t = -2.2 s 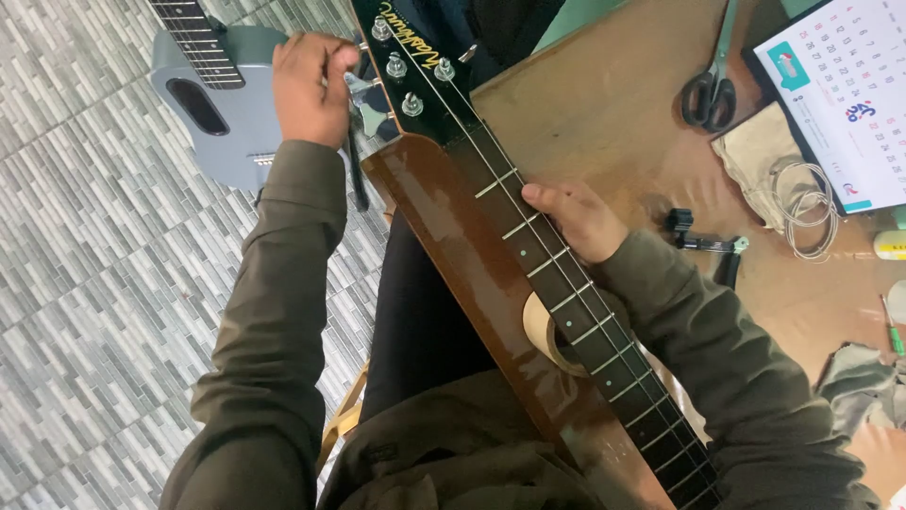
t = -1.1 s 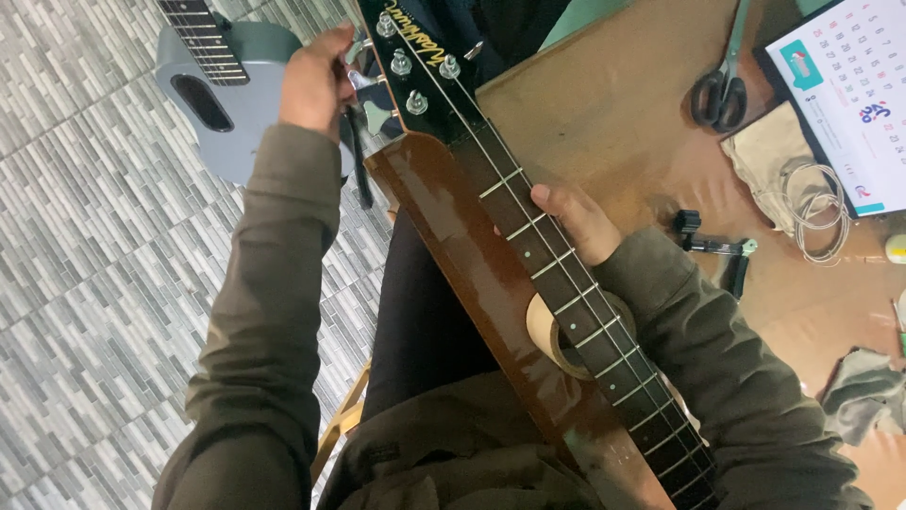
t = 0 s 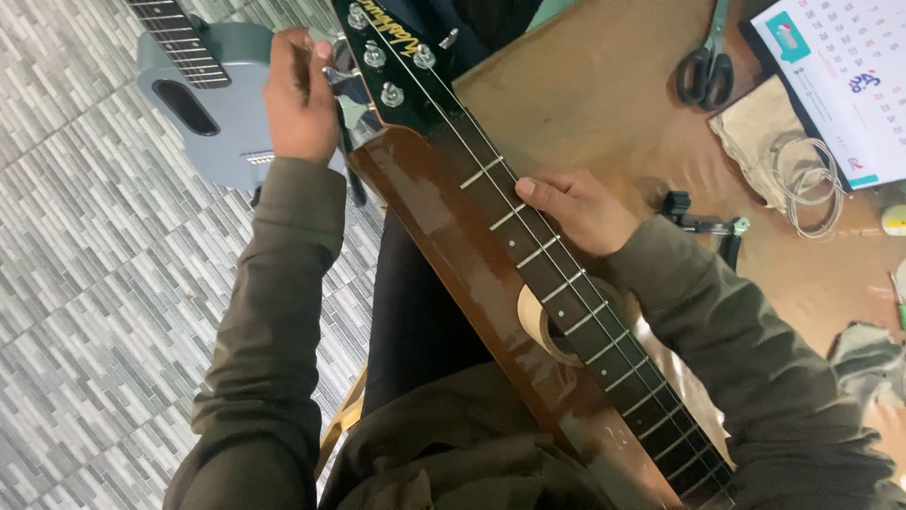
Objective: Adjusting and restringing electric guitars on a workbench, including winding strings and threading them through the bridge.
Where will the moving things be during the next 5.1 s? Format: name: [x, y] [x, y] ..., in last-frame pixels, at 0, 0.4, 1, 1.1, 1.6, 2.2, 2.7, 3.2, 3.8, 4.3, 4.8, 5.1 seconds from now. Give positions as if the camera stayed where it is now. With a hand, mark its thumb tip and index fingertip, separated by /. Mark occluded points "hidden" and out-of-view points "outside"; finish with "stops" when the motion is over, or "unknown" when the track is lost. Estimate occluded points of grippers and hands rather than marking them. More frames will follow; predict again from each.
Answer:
left hand: [320, 48]/[317, 57] [323, 59]/[319, 26] [302, 11]/[304, 74] [308, 10]/[309, 72] [316, 56]/[321, 34] [308, 14]/[295, 70] [308, 19]/[341, 52] [313, 45]/[330, 75] [548, 290]/[549, 205] outside/[741, 458] outside/[754, 501] [647, 466]/[670, 366]
right hand: [519, 183]/[518, 213] [528, 201]/[530, 239] [516, 225]/[509, 164] [518, 225]/[509, 165] [512, 214]/[502, 149] [508, 205]/[474, 145] [505, 204]/[475, 143] [504, 200]/[482, 148] [572, 389]/[585, 326] outside outside outside

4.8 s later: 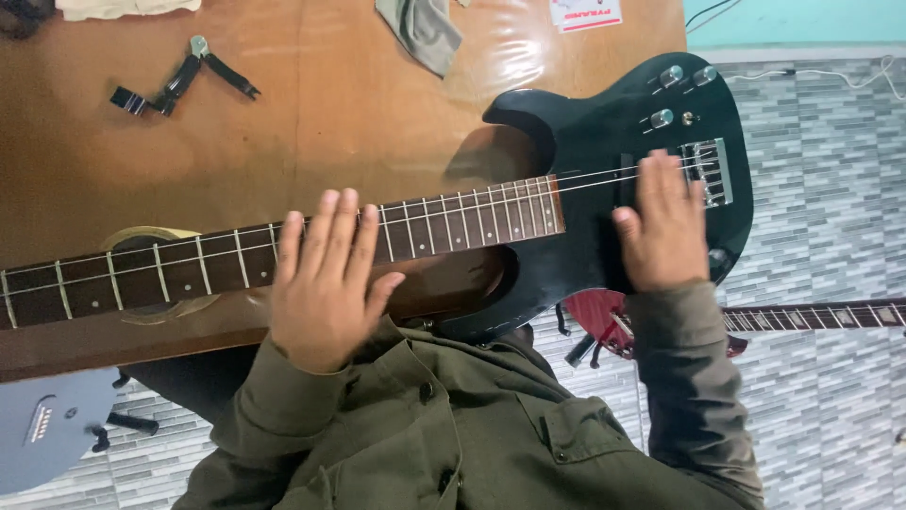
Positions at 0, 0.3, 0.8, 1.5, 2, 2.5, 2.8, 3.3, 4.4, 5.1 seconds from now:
left hand: [404, 279]/[375, 209] [293, 289]/[218, 217] [41, 336]/outside [259, 295]/[215, 262] [229, 297]/[204, 264] [113, 321]/[46, 314] outside outside outside outside
right hand: [615, 208]/[644, 160] [677, 192]/[706, 154] [520, 244]/[534, 175] [302, 332]/[261, 251] [256, 324]/[199, 249] [192, 301]/[143, 271] [95, 296]/[97, 275] outside outside outside

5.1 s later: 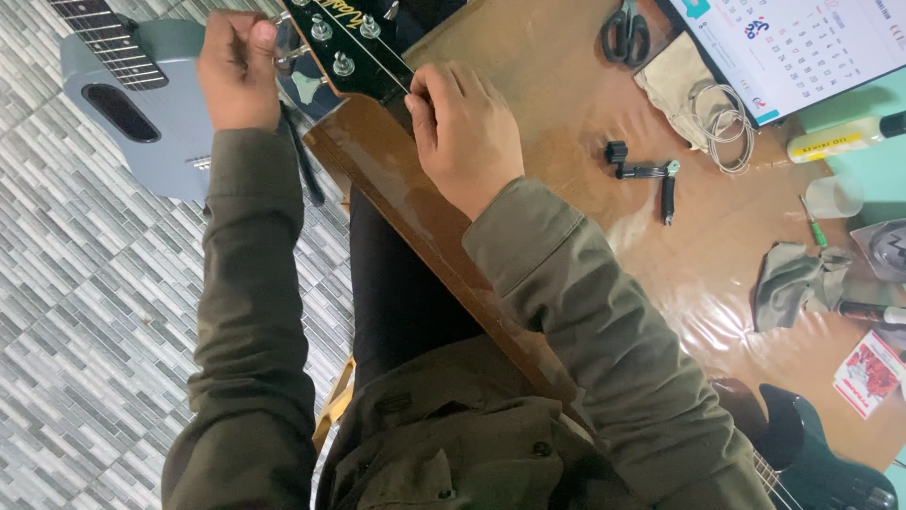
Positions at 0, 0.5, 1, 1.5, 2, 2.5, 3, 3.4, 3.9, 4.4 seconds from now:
left hand: [263, 28]/[266, 40] [251, 9]/[259, 29] [254, 29]/[257, 23] [242, 5]/[259, 37] [263, 25]/[257, 42] [271, 22]/[253, 22] [265, 30]/[256, 16] [256, 10]/[285, 51] [241, 12]/[273, 46] [212, 7]/[223, 17]
right hand: [413, 98]/[420, 103] [412, 99]/[418, 102] [416, 101]/[432, 83] [414, 99]/[432, 102] [413, 97]/[427, 100] [412, 97]/[428, 101] [411, 113]/[420, 82] [422, 112]/[432, 81] [427, 109]/[429, 119] [426, 105]/[437, 105]

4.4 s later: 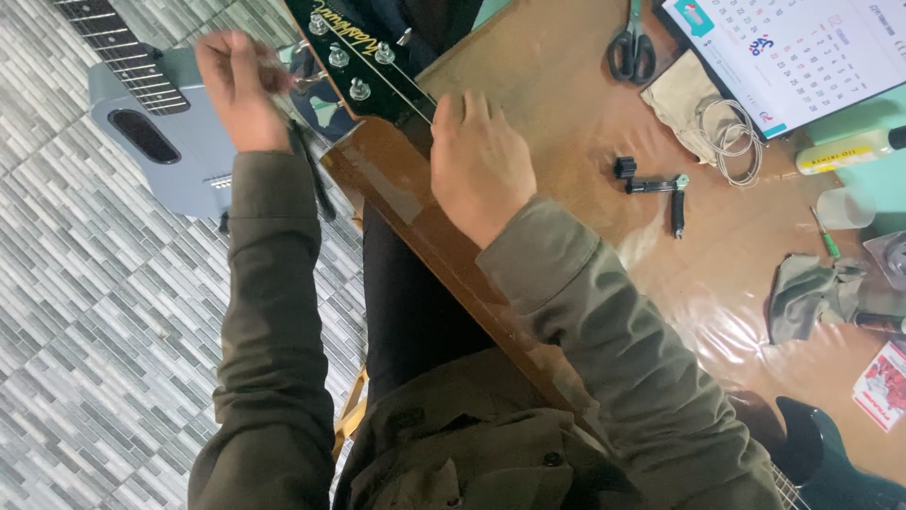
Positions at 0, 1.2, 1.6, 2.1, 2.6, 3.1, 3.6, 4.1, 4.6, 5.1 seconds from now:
left hand: [236, 40]/[246, 48] [270, 63]/[286, 58] [292, 47]/[288, 50] [274, 41]/[277, 55] [266, 39]/[271, 50] [287, 64]/[285, 43] [270, 43]/[272, 35] [323, 66]/[298, 46] [275, 39]/[292, 59] [288, 59]/[288, 54]
right hand: [438, 127]/[448, 126] [435, 133]/[425, 118] [440, 125]/[432, 118] [439, 122]/[419, 93] [439, 122]/[432, 106] [437, 131]/[442, 114] [433, 154]/[440, 113] [417, 169]/[437, 117] [423, 161]/[441, 116] [421, 163]/[439, 118]

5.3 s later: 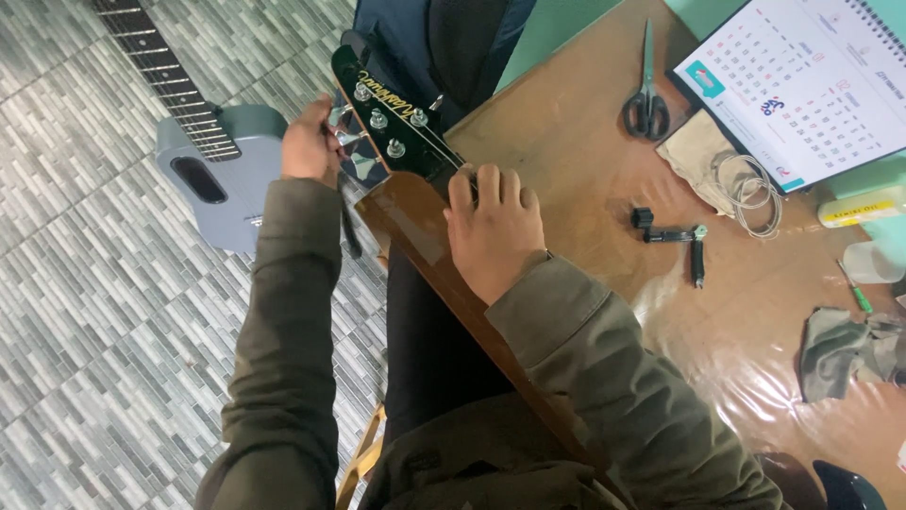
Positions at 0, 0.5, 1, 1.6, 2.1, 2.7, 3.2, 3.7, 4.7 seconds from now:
silver bass string: [755, 204] [755, 204] [755, 204] [755, 204] [749, 187] [849, 408] outside outside outside
left hand: [323, 100]/[333, 129] [332, 105]/[342, 123] [326, 130]/[349, 132] [323, 165]/[318, 157] [455, 262]/[449, 266] [659, 380]/[654, 324] outside outside outside
right hand: [445, 211]/[461, 173] [448, 207]/[466, 168] [522, 296]/[567, 263] [597, 363]/[623, 331] [730, 198]/[727, 196] [861, 403]/[830, 397] outside outside outside

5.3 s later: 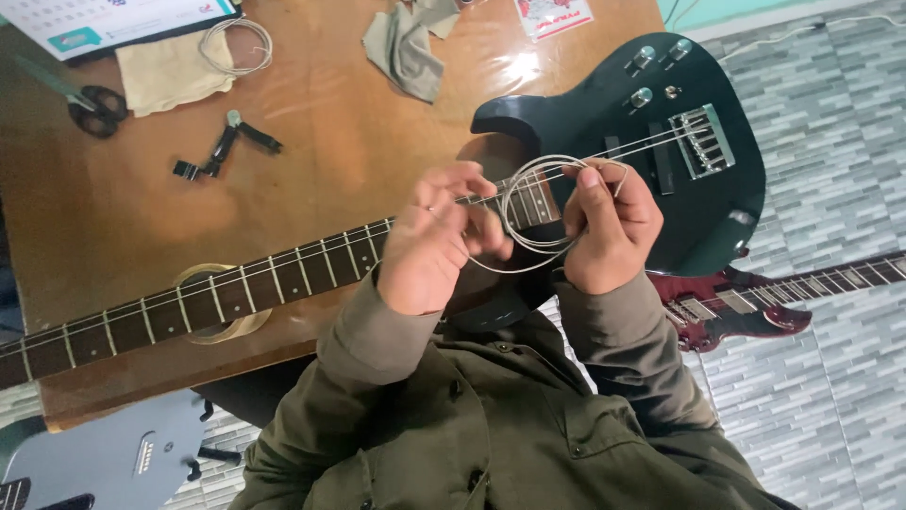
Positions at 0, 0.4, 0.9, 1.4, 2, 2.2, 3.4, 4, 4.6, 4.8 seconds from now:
silver bass string: [535, 210] [501, 240] [501, 249] [471, 231] [477, 176] [489, 166] [520, 152] [673, 183] outside outside
left hand: [454, 206]/[476, 168] [472, 199]/[498, 189] [482, 207]/[502, 206] [430, 180]/[452, 177] [423, 179]/[460, 166] [437, 180]/[473, 172] [264, 125]/[325, 154] [235, 97]/[337, 57] outside outside
right hand: [593, 176]/[580, 183] [538, 189]/[515, 200] [502, 248]/[499, 239] [517, 273]/[490, 211] [520, 230]/[507, 242] [545, 209]/[533, 222] [801, 162]/[797, 170] outside outside outside

